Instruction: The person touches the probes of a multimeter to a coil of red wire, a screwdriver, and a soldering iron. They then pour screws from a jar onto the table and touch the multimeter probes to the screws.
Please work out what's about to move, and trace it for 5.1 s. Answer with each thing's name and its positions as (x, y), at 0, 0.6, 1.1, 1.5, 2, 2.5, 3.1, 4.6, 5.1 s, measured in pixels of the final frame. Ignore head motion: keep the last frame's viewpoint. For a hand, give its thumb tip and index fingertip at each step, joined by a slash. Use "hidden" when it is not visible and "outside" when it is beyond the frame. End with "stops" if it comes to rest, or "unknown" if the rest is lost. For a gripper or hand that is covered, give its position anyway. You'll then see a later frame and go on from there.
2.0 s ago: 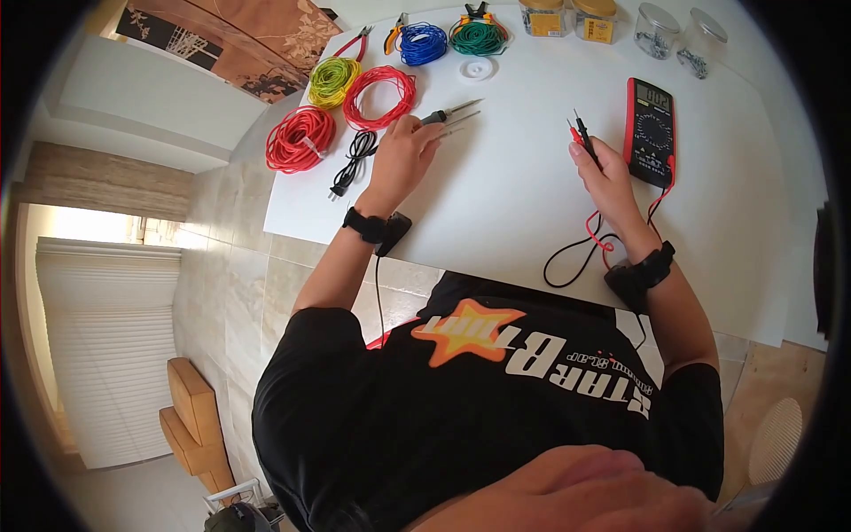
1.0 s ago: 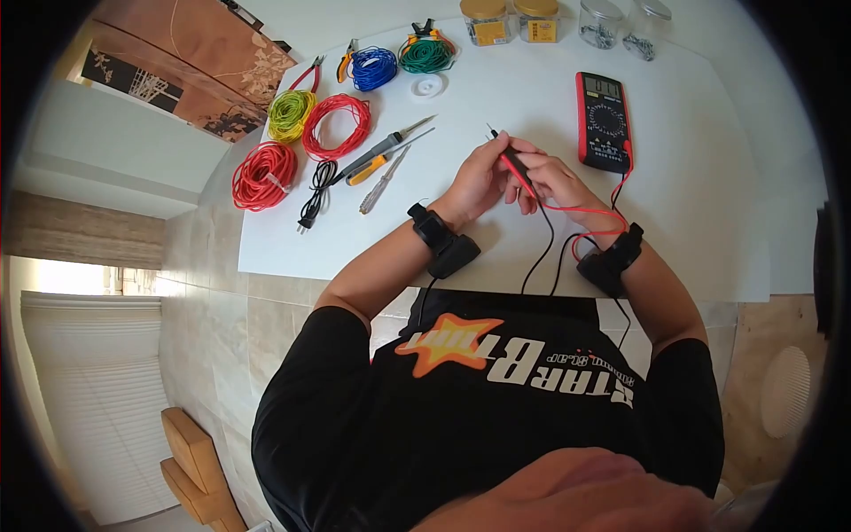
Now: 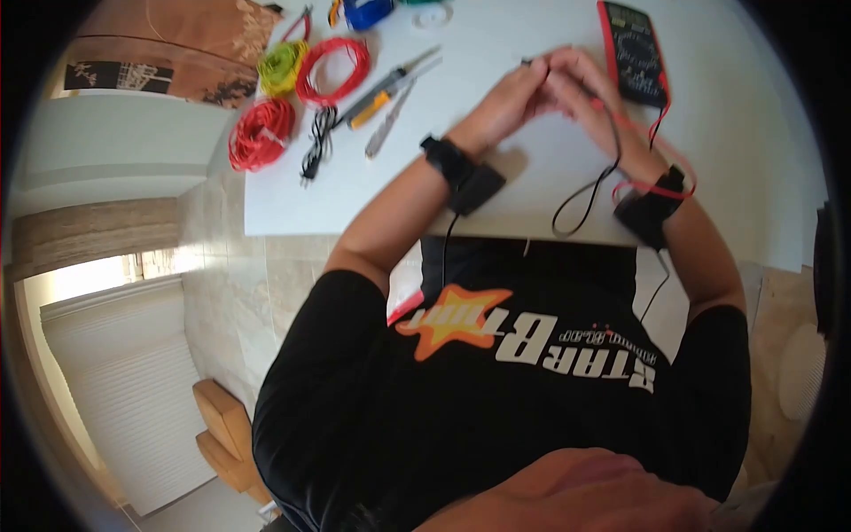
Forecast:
red multimeter probe: (569, 88) (558, 79) (562, 76) (562, 77) (597, 93) (681, 103) (677, 92) stops
black multimeter probe: (561, 77) (563, 71) (564, 66) (561, 70) (596, 88) (681, 88) (667, 94) stops
clear plastic jar with yellow label: outside outside outside outside outside outside outside (552, 61) (559, 77)
gold jar lid: outside outside outside outside outside outside outside (563, 40) (587, 65)
bunch of screws: outside outside outside outside outside outside outside (526, 85) (523, 92)
left hand: (538, 61)/(574, 76) (533, 62)/(568, 84) (535, 60)/(561, 87) (535, 53)/(569, 62) (553, 67)/(578, 105) (565, 90)/(581, 107) (558, 81)/(578, 92) (478, 25)/(546, 49) (492, 28)/(557, 65)
right hand: (554, 79)/(547, 72) (560, 62)/(542, 65) (569, 57)/(550, 56) (563, 59)/(556, 63) (585, 89)/(584, 84) (703, 109)/(683, 83) outside (588, 70)/(514, 31) (604, 84)/(548, 78)

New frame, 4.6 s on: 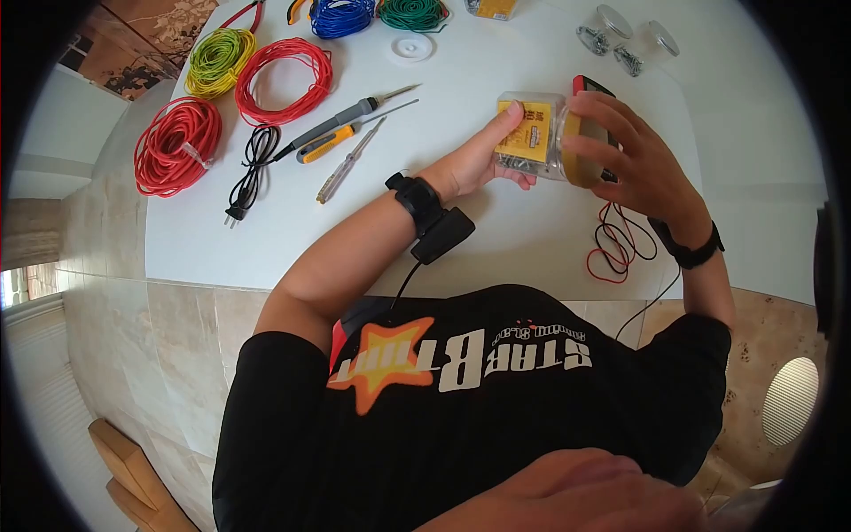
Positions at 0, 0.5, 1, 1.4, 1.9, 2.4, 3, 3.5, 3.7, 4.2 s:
clear plastic jar with yellow label: (539, 136) (542, 153) (529, 109) (520, 102) (511, 99) (514, 90) (522, 96) (553, 64) (557, 38) (549, 38)
gold jar lid: (585, 141) (597, 170) (659, 132) (632, 138) stops
bunch of screws: (524, 164) (520, 169) (513, 139) (506, 134) (484, 88) (495, 109) (507, 119) stops
left hand: (511, 97)/(549, 132) (522, 104)/(552, 147) (494, 79)/(536, 104) (495, 80)/(527, 95) (493, 81)/(457, 54) (436, 62)/(459, 60) (465, 68)/(502, 73) unknown
right hand: (591, 171)/(570, 135) (606, 191)/(583, 189) (653, 134)/(671, 127) (629, 123)/(642, 86) (523, 142)/(523, 70) (515, 135)/(530, 78) (511, 137)/(532, 87) (543, 101)/(549, 74) (580, 53)/(570, 45) (546, 57)/(557, 10)

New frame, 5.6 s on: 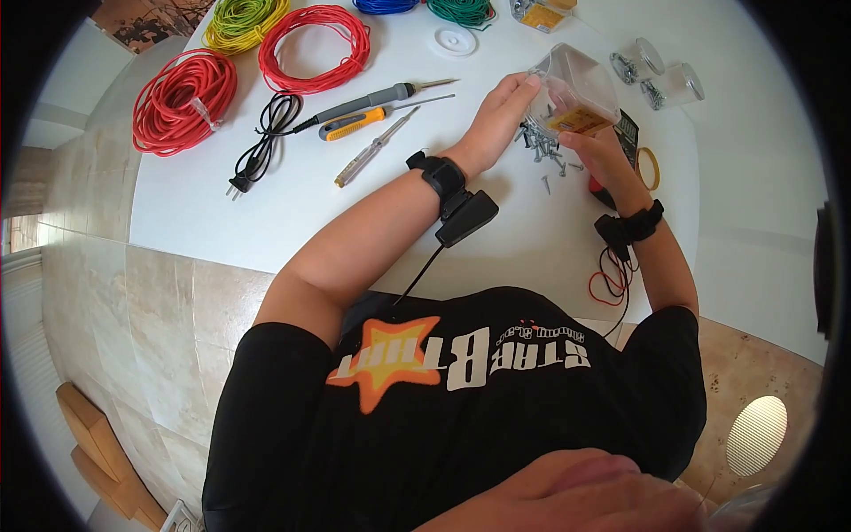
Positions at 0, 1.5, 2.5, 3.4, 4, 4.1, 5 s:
red multimeter probe: (639, 206) (639, 206) (639, 206) (647, 213) (653, 211) (650, 208) (651, 222)
clear plastic jar with yellow label: (574, 93) (608, 55) (604, 46) (613, 56) stops
left hand: (527, 76)/(536, 77) (519, 72)/(543, 88) (521, 73)/(541, 90) (530, 81)/(549, 96) stops
right hand: (562, 134)/(556, 96) (618, 72)/(608, 64) (625, 66)/(641, 33) (637, 207)/(649, 207) (633, 208)/(637, 211) (629, 210)/(635, 213) (632, 230)/(636, 229)

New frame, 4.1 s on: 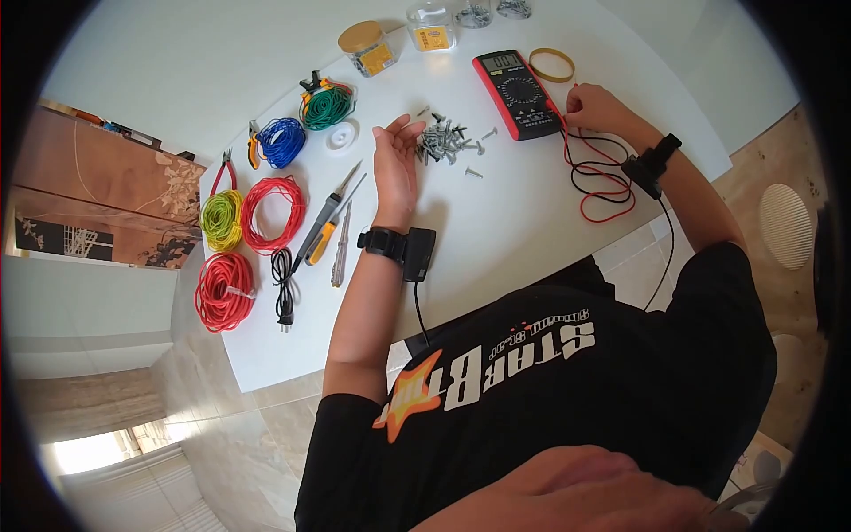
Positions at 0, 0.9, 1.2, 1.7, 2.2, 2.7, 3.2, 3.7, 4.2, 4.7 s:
red multimeter probe: (576, 100) (583, 110) (599, 102) (613, 116) (526, 180) (489, 197) (580, 194) (656, 168) (630, 197) (633, 184)
black multimeter probe: hidden hidden (550, 81) (501, 113) (492, 192) (482, 203) (578, 202) (655, 166) (635, 173) (626, 164)
right hand: (569, 118)/(578, 115) (581, 133)/(587, 128) (592, 107)/(595, 109) (612, 118)/(593, 112) (540, 234)/(531, 212) (519, 226)/(507, 225) (588, 181)/(569, 175) (662, 148)/(645, 158) (623, 166)/(623, 178) (637, 154)/(623, 177)

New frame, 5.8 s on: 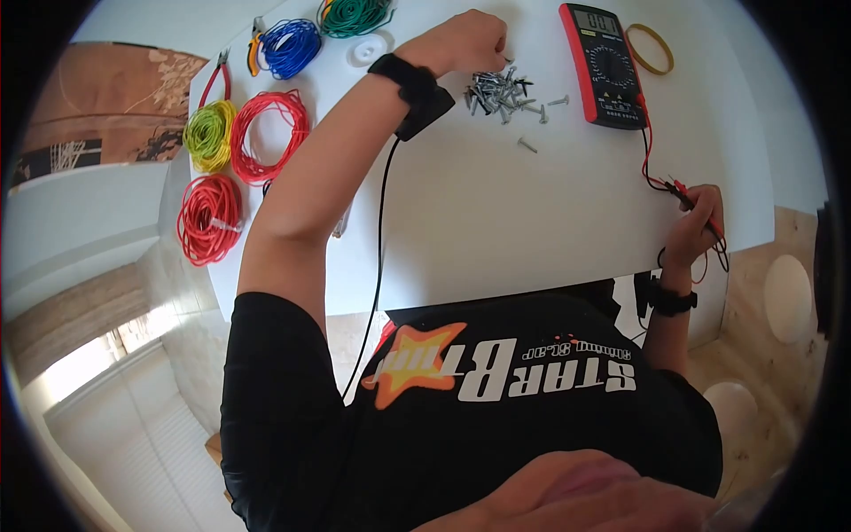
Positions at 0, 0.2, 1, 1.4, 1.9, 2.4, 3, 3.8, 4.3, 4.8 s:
red multimeter probe: (697, 210) (699, 208) (706, 211) (646, 210) (598, 188) (598, 196) (595, 199) (583, 186) (574, 192) (577, 194)
black multimeter probe: (691, 209) (693, 208) (701, 211) (640, 213) (593, 195) (596, 202) (593, 205) (581, 192) (573, 198) (575, 202)
silver screw: hidden (493, 37) (514, 142) (521, 202) (522, 202) (520, 193) (520, 201) (522, 231) stops
left hand: (496, 56)/(493, 46) (489, 57)/(495, 44) (498, 66)/(494, 57) (505, 206)/(505, 197) (509, 206)/(514, 193) (513, 199)/(512, 188) (509, 204)/(510, 193) (490, 209)/(492, 187) (496, 205)/(494, 195) (502, 213)/(501, 204)
right hand: (709, 188)/(690, 202) (708, 185)/(691, 200) (719, 194)/(697, 200) (690, 205)/(649, 205) (590, 183)/(580, 180) (590, 202)/(583, 181) (582, 205)/(572, 188) (580, 187)/(574, 170) (563, 197)/(559, 180) (565, 198)/(560, 182)

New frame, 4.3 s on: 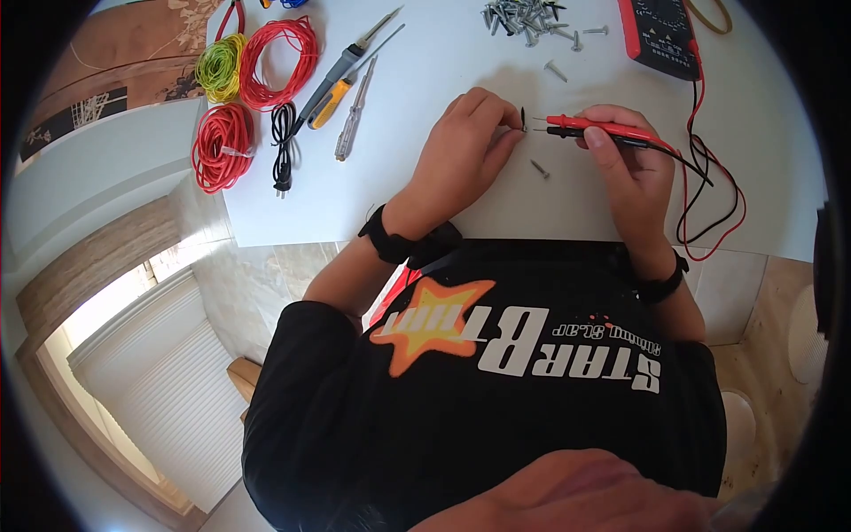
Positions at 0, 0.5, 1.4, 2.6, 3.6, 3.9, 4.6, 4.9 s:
red multimeter probe: (605, 129) (608, 132) (621, 135) (605, 156) (636, 135) (641, 133) (760, 154) (741, 164)
black multimeter probe: (604, 137) (606, 142) (618, 143) (601, 158) (633, 142) (638, 140) (755, 158) (738, 170)
silver screw: (520, 129) (529, 140) (545, 137) (545, 137) (545, 155) hidden hidden hidden
black screw: (523, 116) (523, 116) (541, 113) (542, 107) (548, 144) hidden hidden hidden
left hand: (513, 135)/(510, 123) (518, 144)/(517, 133) (531, 118)/(530, 110) (531, 112)/(546, 99) (540, 174)/(553, 134) (531, 156)/(543, 137) outside unknown
right hand: (591, 133)/(587, 113) (593, 135)/(589, 115) (603, 137)/(603, 114) (583, 150)/(587, 130) (618, 135)/(624, 115) (625, 132)/(627, 112) (749, 145)/(753, 131) (724, 150)/(733, 139)

